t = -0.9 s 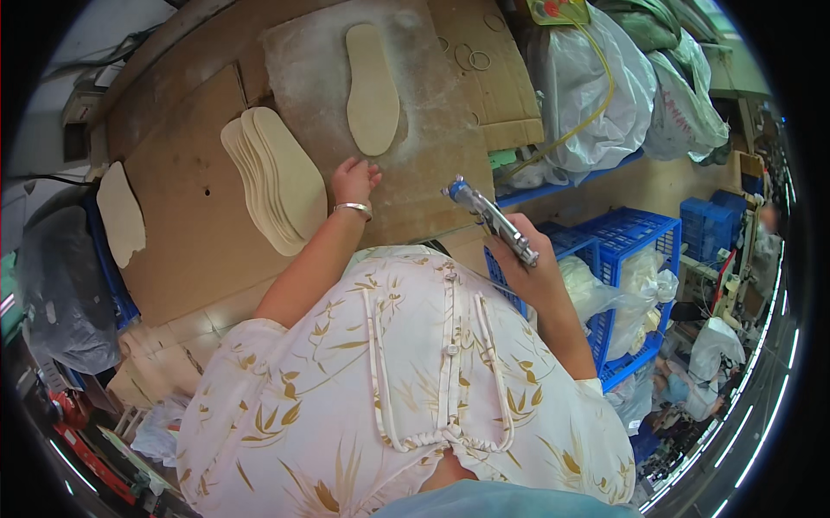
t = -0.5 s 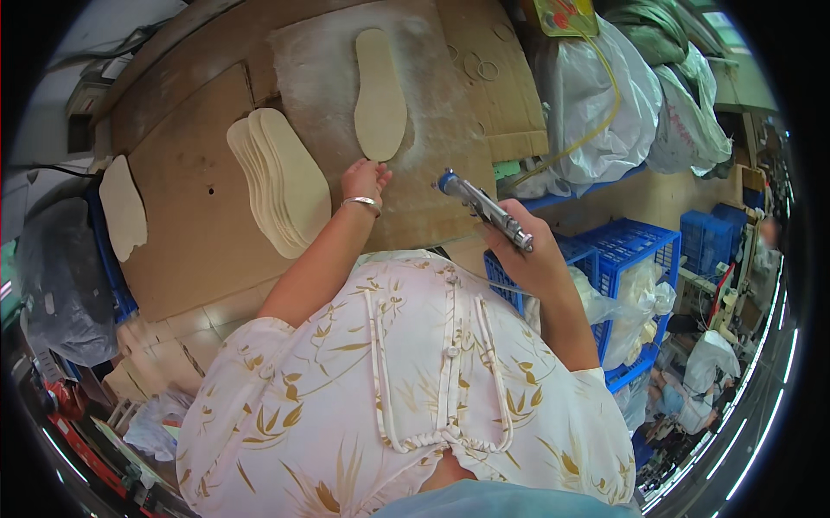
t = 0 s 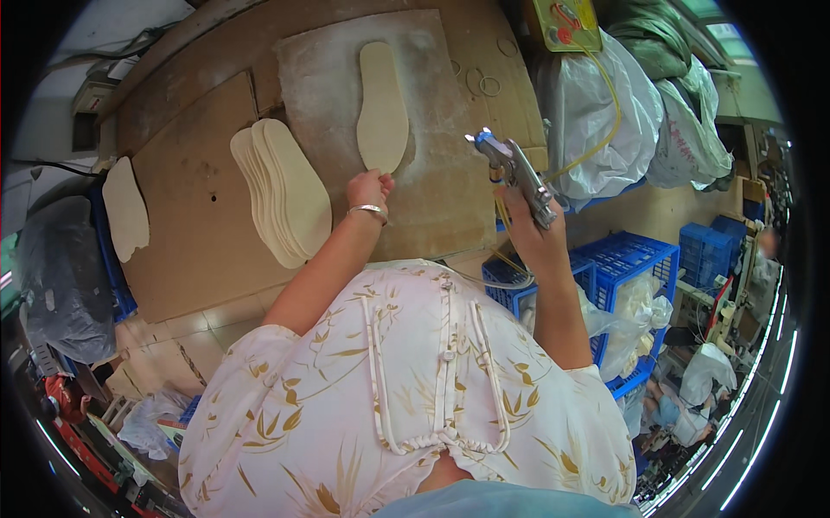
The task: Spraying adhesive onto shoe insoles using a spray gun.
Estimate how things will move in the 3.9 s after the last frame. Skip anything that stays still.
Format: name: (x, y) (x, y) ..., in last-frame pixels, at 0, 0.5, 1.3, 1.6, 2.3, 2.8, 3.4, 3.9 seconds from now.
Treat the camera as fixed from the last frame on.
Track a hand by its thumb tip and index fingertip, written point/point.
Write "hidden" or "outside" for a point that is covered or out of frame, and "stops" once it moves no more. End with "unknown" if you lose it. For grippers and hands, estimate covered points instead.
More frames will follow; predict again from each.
cream shoe insole: (381, 107) (362, 75) (133, 176) (136, 194) (133, 205) stops
cream shoe insole: (300, 186) (300, 186) (300, 186) (300, 186) (300, 186) (300, 186) (298, 175) (345, 131)
metal spray gun with blue nozzle: (517, 174) (512, 197) (422, 188) (422, 190) (420, 208) (449, 222) (479, 215) (495, 193)
left hand: (379, 170)/(377, 171) (332, 95)/(335, 89) (140, 199)/(138, 197) (151, 230)/(149, 231) (232, 212)/(227, 201) (320, 213)/(311, 187) (320, 206)/(310, 183) (340, 162)/(333, 141)
right hand: (506, 195)/(506, 190) (506, 216)/(503, 213) (421, 203)/(420, 207) (419, 209)/(419, 205) (411, 224)/(415, 228) (441, 236)/(442, 237) (472, 229)/(475, 232) (485, 208)/(485, 209)

